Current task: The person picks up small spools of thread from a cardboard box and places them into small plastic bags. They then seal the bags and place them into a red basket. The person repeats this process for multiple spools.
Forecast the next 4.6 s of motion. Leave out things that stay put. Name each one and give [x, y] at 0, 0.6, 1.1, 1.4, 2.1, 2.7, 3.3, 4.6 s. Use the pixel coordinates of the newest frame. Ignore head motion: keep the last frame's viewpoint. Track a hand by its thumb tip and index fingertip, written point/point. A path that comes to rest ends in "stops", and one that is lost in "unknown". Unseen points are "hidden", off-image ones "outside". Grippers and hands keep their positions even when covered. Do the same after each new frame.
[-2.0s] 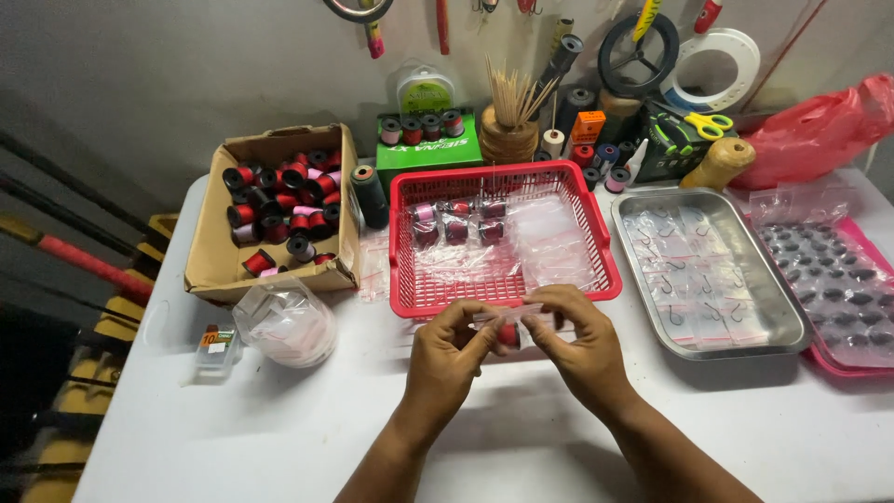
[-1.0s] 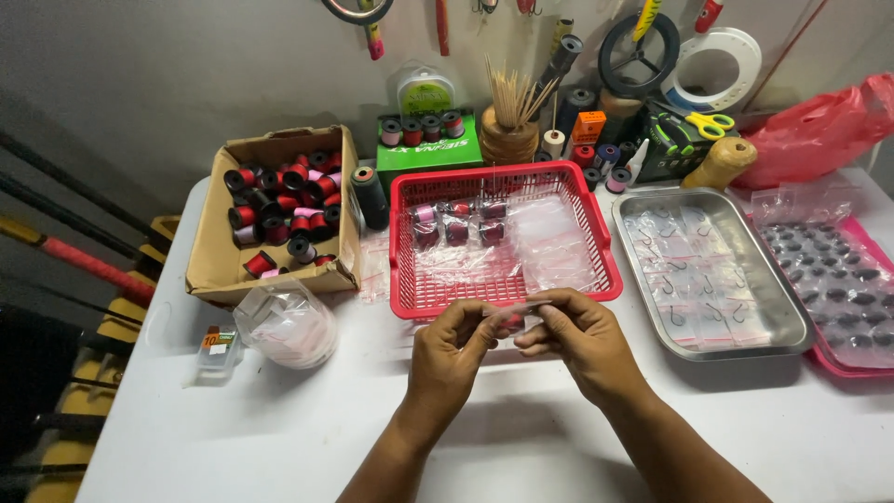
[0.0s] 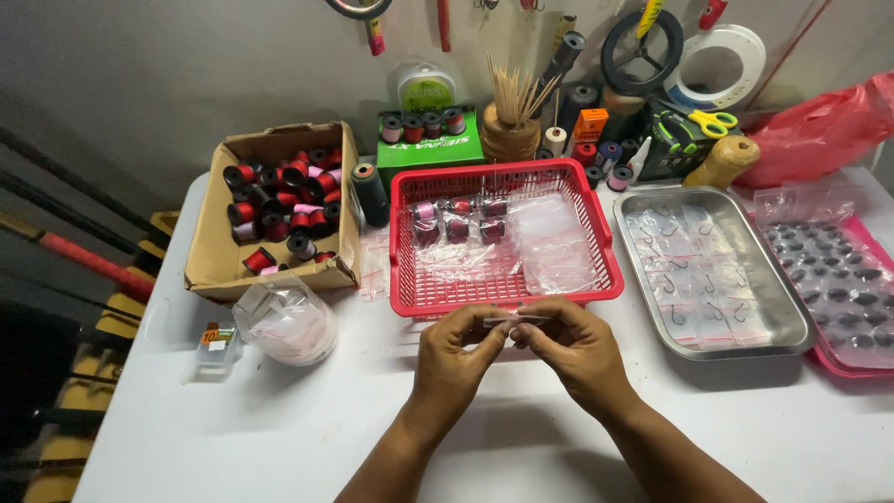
red thread spool in a small plastic bag: [513, 326] [513, 333] [513, 328] [508, 328] [514, 372] [509, 344] [508, 356] [504, 358]
left hand: [512, 329]/[512, 320] [515, 336]/[518, 325] [509, 328]/[514, 322] [497, 320]/[505, 311] [523, 352]/[521, 348] [507, 331]/[502, 315] [500, 318]/[506, 319] [505, 323]/[508, 330]
right hand: [522, 334]/[521, 316] [519, 335]/[520, 328] [530, 324]/[528, 322] [538, 317]/[519, 305] [519, 365]/[544, 372] [518, 325]/[520, 338] [513, 328]/[521, 349] [508, 335]/[510, 346]

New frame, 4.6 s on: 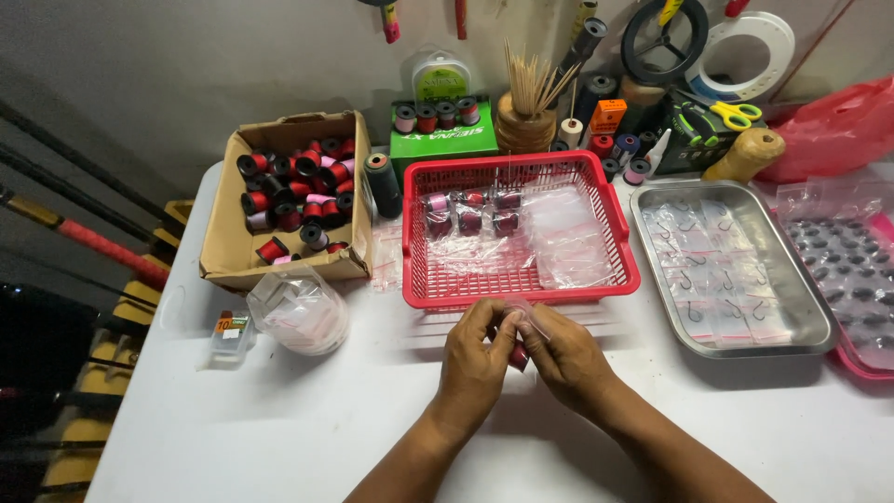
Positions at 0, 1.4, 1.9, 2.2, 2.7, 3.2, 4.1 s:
red thread spool in a small plastic bag: [517, 351] [527, 337] [555, 312] [488, 246] [450, 249] [444, 246] [442, 243]
left hand: [518, 316]/[521, 322] [554, 356]/[532, 325] [583, 390]/[578, 395] [582, 387]/[581, 387] [585, 397]/[572, 400] [588, 396]/[575, 403] [576, 393]/[582, 402]
right hand: [521, 328]/[522, 339] [572, 330]/[560, 336] [603, 292]/[590, 294] [513, 226]/[502, 229] [462, 261]/[451, 261] [465, 273]/[457, 279] [442, 254]/[424, 211]

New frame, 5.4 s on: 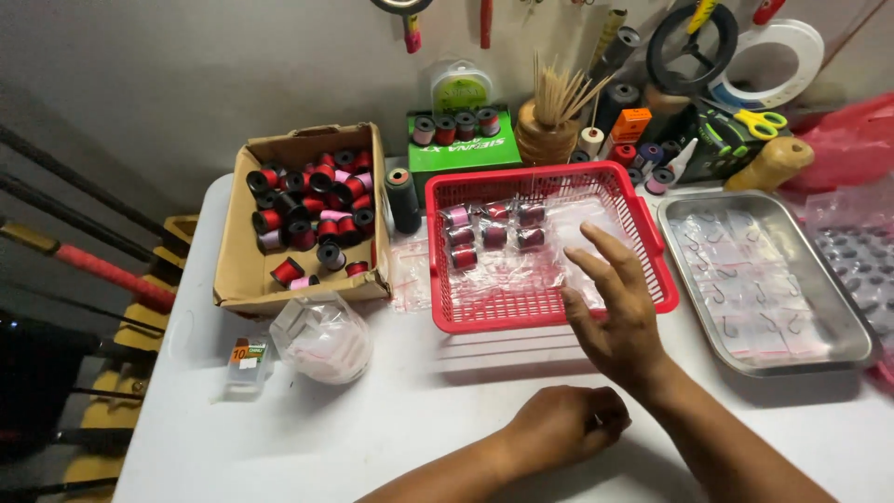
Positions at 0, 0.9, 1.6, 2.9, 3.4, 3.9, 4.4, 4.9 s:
red thread spool with black ends: [288, 272] [288, 272] hidden [542, 330] [568, 347] [577, 337] [578, 335] [612, 313]
left hand: [616, 426]/[620, 424] [286, 253]/[275, 258] [313, 264]/[284, 257] [521, 319]/[536, 302] [550, 338]/[560, 315] [566, 358]/[558, 379] [564, 362]/[552, 389] [586, 422]/[564, 432]
right hand: [568, 289]/[570, 254] [527, 368]/[522, 353] [525, 344]/[520, 319] [570, 360]/[589, 313] [553, 366]/[570, 322] [572, 348]/[600, 325] [575, 346]/[600, 331] [600, 332]/[635, 310]

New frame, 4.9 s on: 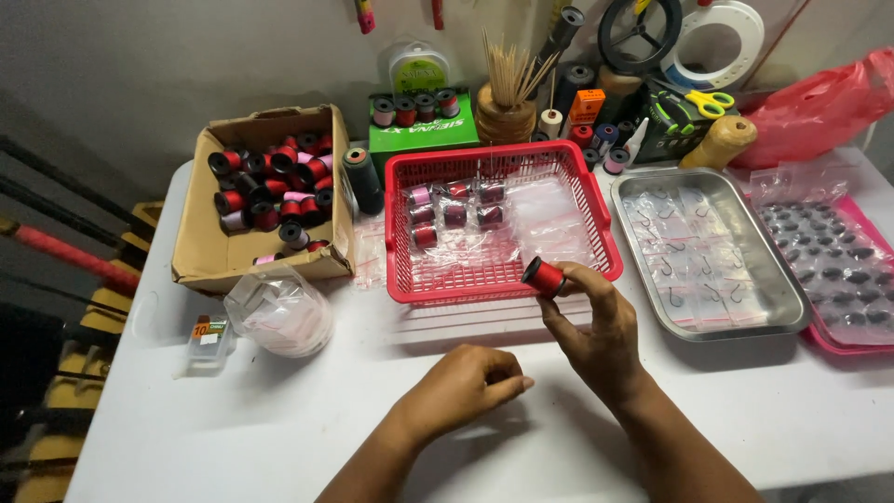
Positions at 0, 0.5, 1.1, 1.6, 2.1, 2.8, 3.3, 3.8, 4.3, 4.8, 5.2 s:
red thread spool with black ends: [545, 277] [494, 327] [514, 331] stops
small clear plastic bag: hidden hidden hidden hidden hidden hidden hidden [541, 233] [549, 230] [555, 199] [527, 209]
left hand: [531, 383]/[512, 395] [516, 406]/[516, 407] [525, 417]/[516, 412] [525, 420]/[514, 416] [508, 449]/[511, 446] [409, 308]/[421, 296] [521, 354]/[524, 339] [529, 289]/[525, 283] [528, 257]/[517, 250] [555, 237]/[530, 214] [503, 212]/[500, 208]
right hand: [541, 298]/[566, 273] [505, 343]/[502, 313] [510, 344]/[513, 316] [512, 349]/[513, 316] [506, 350]/[514, 322] [510, 340]/[511, 313] [560, 233]/[543, 209] [563, 240]/[561, 229] [564, 223]/[569, 223] [594, 180]/[579, 181] [583, 207]/[576, 204]

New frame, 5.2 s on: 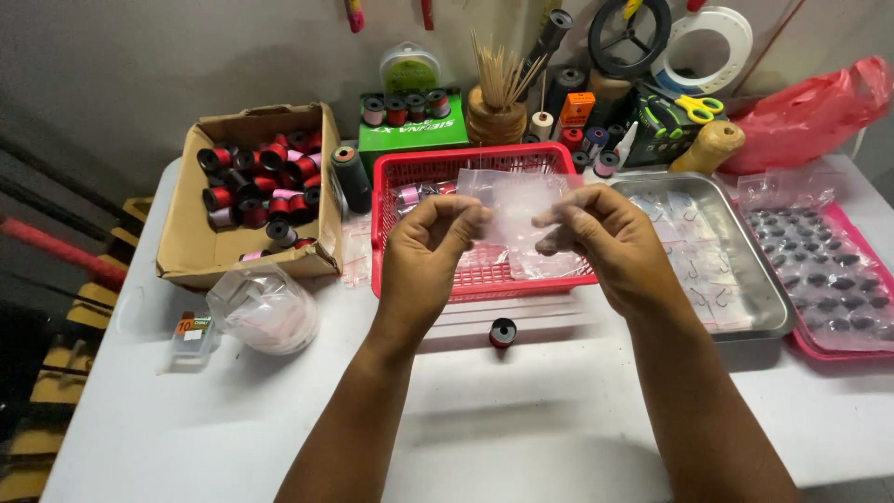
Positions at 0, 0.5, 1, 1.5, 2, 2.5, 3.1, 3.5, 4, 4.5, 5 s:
small clear plastic bag: [511, 210] [496, 206] [497, 218] [513, 214] [508, 214] [485, 205] [490, 203] [476, 209] [482, 204] [482, 195] [487, 186]
left hand: [484, 212]/[482, 208] [486, 217]/[472, 170] [501, 229]/[474, 149] [489, 212]/[487, 208] [488, 211]/[494, 187] [438, 173]/[437, 187] [432, 177]/[424, 189] [429, 191]/[366, 127] [419, 168]/[427, 187] [401, 161]/[414, 177] [400, 165]/[406, 163]
right hand: [566, 208]/[560, 205] [497, 227]/[500, 173] [525, 214]/[520, 210] [522, 235]/[535, 193] [503, 253]/[495, 212] [516, 238]/[491, 206] [533, 232]/[491, 214] [528, 236]/[496, 221] [525, 228]/[488, 210] [530, 210]/[490, 202] [542, 203]/[505, 191]

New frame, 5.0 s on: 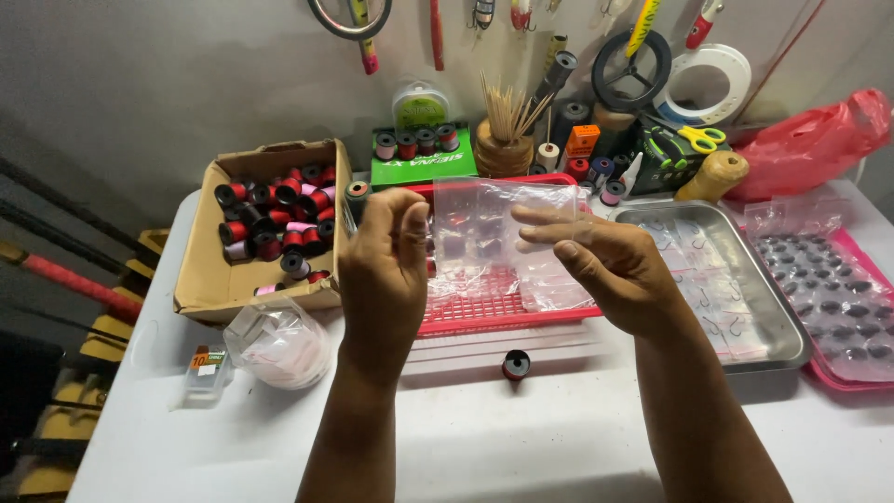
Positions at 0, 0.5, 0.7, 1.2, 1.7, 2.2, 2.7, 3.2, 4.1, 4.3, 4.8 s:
red thread spool with black ends: [515, 366] [515, 366] [515, 366] [515, 366] [510, 369] [584, 223] [547, 251] [539, 257] [527, 245] [524, 254] [510, 265]
small clear plastic bag: [503, 226] [493, 238] [504, 247] [462, 272] [423, 290] [459, 305] [482, 314] [487, 314] [488, 299] stops
left hand: [420, 211]/[424, 206] [543, 281]/[502, 200] [537, 273]/[505, 216] [496, 307]/[472, 235] [388, 272]/[467, 237] [454, 246]/[536, 288] [490, 255]/[549, 306] [498, 255]/[558, 307] [495, 243]/[553, 271] [500, 242]/[551, 270] [492, 234]/[538, 260]
right hand: [558, 244]/[521, 232] [515, 274]/[484, 265] [514, 278]/[484, 266] [533, 358]/[516, 324] [522, 373]/[523, 371] [597, 257]/[588, 209] [565, 261]/[550, 240] [557, 263]/[546, 249] [539, 258]/[539, 237] [537, 265]/[535, 248] [528, 266]/[524, 256]

